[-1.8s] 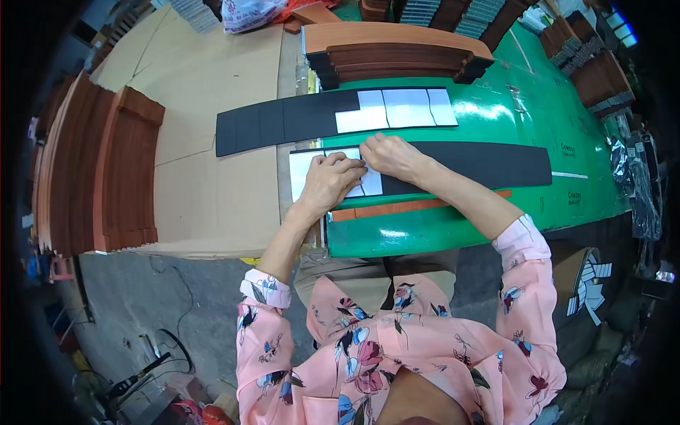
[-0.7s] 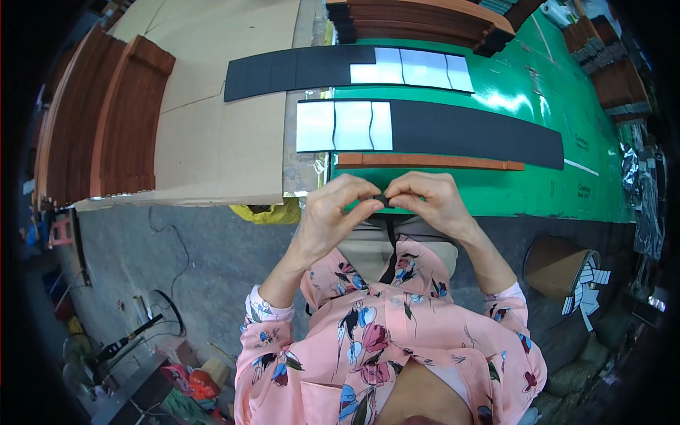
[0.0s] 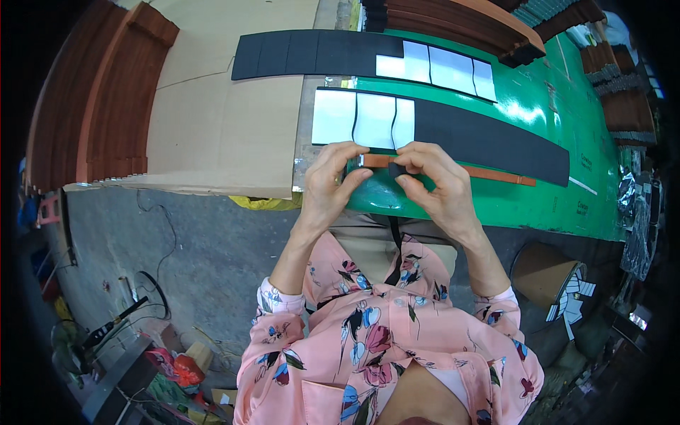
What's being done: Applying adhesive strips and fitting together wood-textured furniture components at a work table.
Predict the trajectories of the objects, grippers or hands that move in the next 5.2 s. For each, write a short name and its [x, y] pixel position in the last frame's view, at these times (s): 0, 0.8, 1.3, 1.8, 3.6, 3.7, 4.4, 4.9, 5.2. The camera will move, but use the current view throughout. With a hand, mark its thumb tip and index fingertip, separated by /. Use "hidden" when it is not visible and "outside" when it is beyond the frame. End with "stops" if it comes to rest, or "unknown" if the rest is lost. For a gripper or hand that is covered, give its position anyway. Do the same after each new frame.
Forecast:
curved wood-grain furniture rail: [464, 170] [468, 173] [468, 173] [467, 174] [443, 177] [443, 177] [443, 177] [436, 167] [431, 169]
small black adhesive foam pad: [396, 170] [373, 165] [372, 165] [374, 166] [382, 162] stops
small black adhesive foam pad: hidden hidden hidden hidden hidden hidden [540, 134] [545, 170] [539, 182]
left hand: [367, 173]/[358, 147] [376, 180]/[370, 160] [375, 179]/[369, 160] [375, 179]/[369, 160] [374, 93]/[380, 81] [374, 93]/[380, 81] [362, 67]/[371, 57] [509, 189]/[515, 172] [506, 188]/[509, 174]
right hand: [401, 180]/[402, 162] [389, 176]/[388, 162] [388, 176]/[387, 161] [388, 175]/[386, 162] [395, 63]/[395, 56] [394, 63]/[395, 57] [541, 139]/[532, 129] [546, 176]/[541, 165] [541, 187]/[541, 177]

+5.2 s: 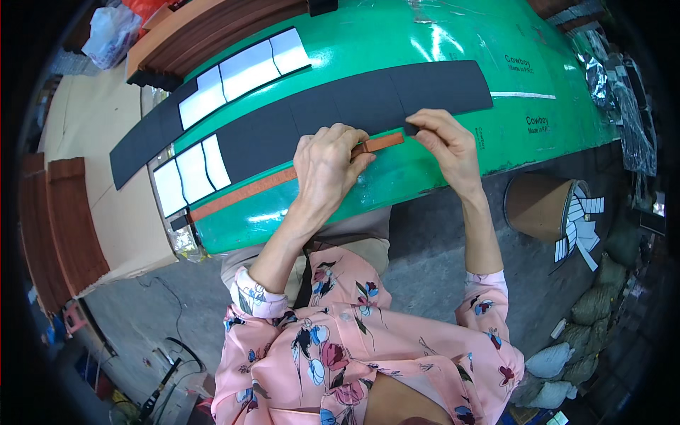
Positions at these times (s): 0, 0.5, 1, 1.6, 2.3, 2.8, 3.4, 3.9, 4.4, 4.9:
small black adhesive foam pad: [411, 127] [383, 145] [381, 146] [379, 146] [382, 139] [381, 143] [380, 144] [380, 142] stops
right hand: [418, 133]/[412, 120] [399, 151]/[395, 135] [397, 150]/[393, 136] [397, 148]/[390, 135] [402, 146]/[397, 130] [399, 148]/[393, 132] [397, 149]/[392, 132] [399, 147]/[391, 133] [400, 147]/[399, 129] [402, 145]/[397, 129]

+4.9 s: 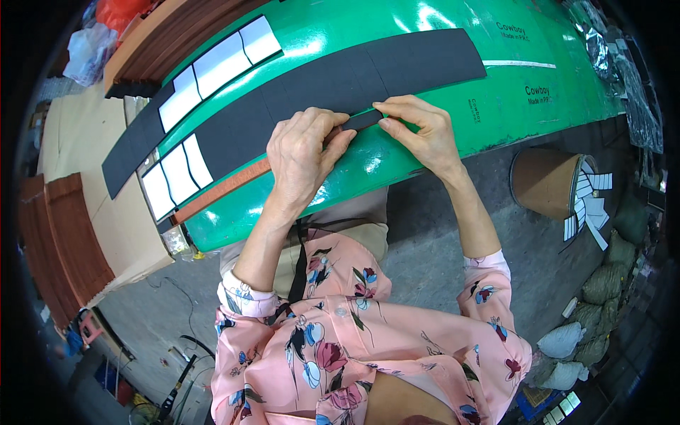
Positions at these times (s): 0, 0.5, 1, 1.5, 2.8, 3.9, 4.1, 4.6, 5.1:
curved wood-grain furniture rail: [263, 166] [266, 164] [267, 165] [279, 159] [172, 7] [178, 0] stops
small black adhesive foam pad: [362, 120] [366, 114] [369, 119] [378, 117] hidden hidden hidden hidden hidden
left hand: [348, 136]/[341, 123] [344, 140]/[354, 126] [358, 132]/[354, 116] [190, 211]/[161, 197] [113, 87]/[118, 77] [147, 248]/[137, 239] [80, 279]/[73, 282] [87, 290]/[80, 291] [91, 285]/[79, 290]
right hand: [383, 124]/[377, 108] [390, 134]/[368, 116] [381, 122]/[380, 106] [390, 107]/[391, 92] outside [230, 140]/[238, 145] [206, 157]/[222, 161] [205, 175]/[215, 176] [216, 179]/[228, 177]

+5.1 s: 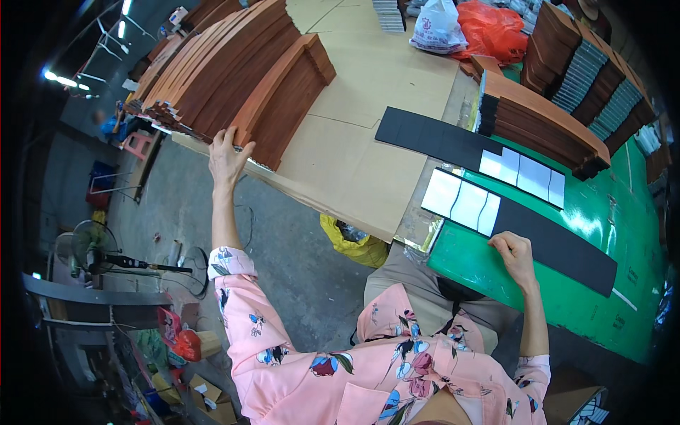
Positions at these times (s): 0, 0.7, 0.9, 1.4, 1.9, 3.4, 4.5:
curved wood-grain furniture rail: [268, 85] [484, 222] [509, 279] [514, 267] [540, 277] stops
small black adhesive foam pad: hidden hidden hidden hidden [494, 239] [490, 245] [480, 253]
left hand: [252, 145]/[232, 128] [385, 221]/[393, 210] [449, 260]/[457, 248] [452, 235]/[460, 215] [471, 234]/[482, 229] [503, 253]/[502, 228] [440, 245]/[443, 223]
right hand: [495, 240]/[494, 244] [539, 259]/[552, 248] [534, 288]/[545, 276] [544, 267]/[548, 260] [500, 247]/[487, 234] [507, 250]/[506, 223] [479, 267]/[486, 252]

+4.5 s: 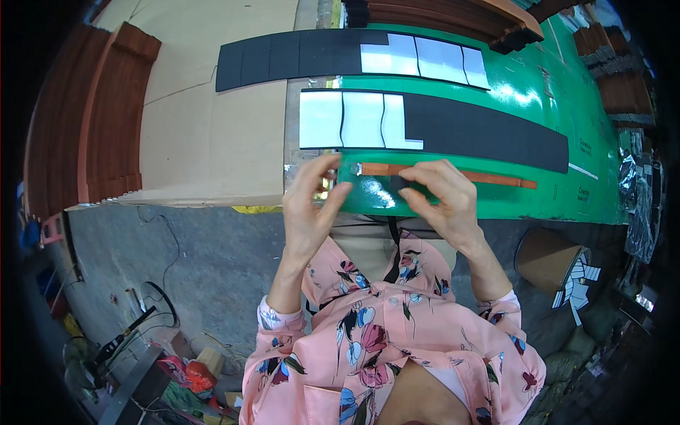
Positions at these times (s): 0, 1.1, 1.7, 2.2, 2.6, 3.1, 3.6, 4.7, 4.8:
curved wood-grain furniture rail: [465, 175] [464, 176] [463, 177] [469, 178] [458, 175] [446, 175] stops
small black adhesive foam pad: [398, 183] [371, 170] stops
left hand: [343, 185]/[335, 158] [369, 181]/[364, 162] [369, 182]/[364, 164] [364, 187]/[360, 166] [361, 180]/[357, 166] [340, 128]/[346, 113] [367, 94]/[366, 75] [489, 197]/[502, 189] [496, 197]/[508, 188]
right hand: [403, 196]/[406, 177] [388, 182]/[385, 163] [386, 182]/[384, 166] [401, 178]/[400, 160] [395, 185]/[388, 170] [409, 83]/[405, 71] [382, 52]/[380, 42] [541, 181]/[539, 168] [537, 185]/[535, 173]

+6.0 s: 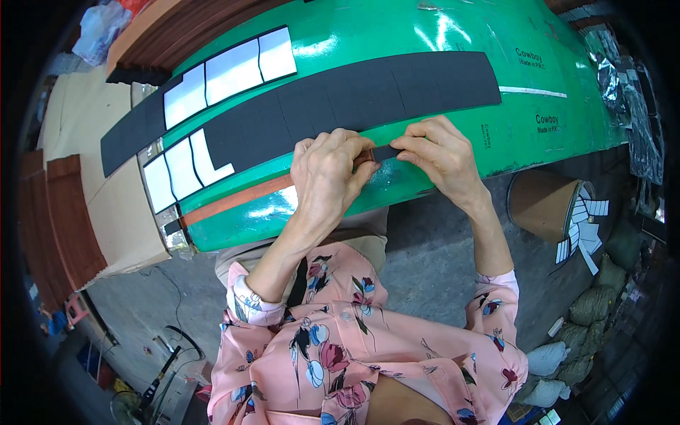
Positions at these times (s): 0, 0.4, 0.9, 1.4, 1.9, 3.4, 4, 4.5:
curved wood-grain furniture rail: [285, 182] [285, 182] [284, 181] [284, 181] [285, 181] [264, 188] [266, 189] outside
small black adhesive foam pad: [173, 226] [173, 226] [173, 226] [173, 226] [173, 226] [173, 226] [201, 229] hidden
small black adhesive foam pad: [385, 152] [383, 153] [389, 151] [389, 150] [390, 148] [386, 151] [412, 154] hidden
left hand: [371, 167]/[366, 148] [373, 168]/[368, 147] [374, 166]/[369, 147] [374, 165]/[370, 146] [371, 163]/[371, 144] [348, 187]/[379, 166] [172, 220]/[190, 212] [93, 66]/[88, 53]
right hand: [402, 158]/[400, 143] [400, 158]/[399, 144] [410, 158]/[408, 138] [408, 153]/[407, 139] [411, 150]/[412, 139] [404, 172]/[399, 145] [424, 132]/[416, 130] outside

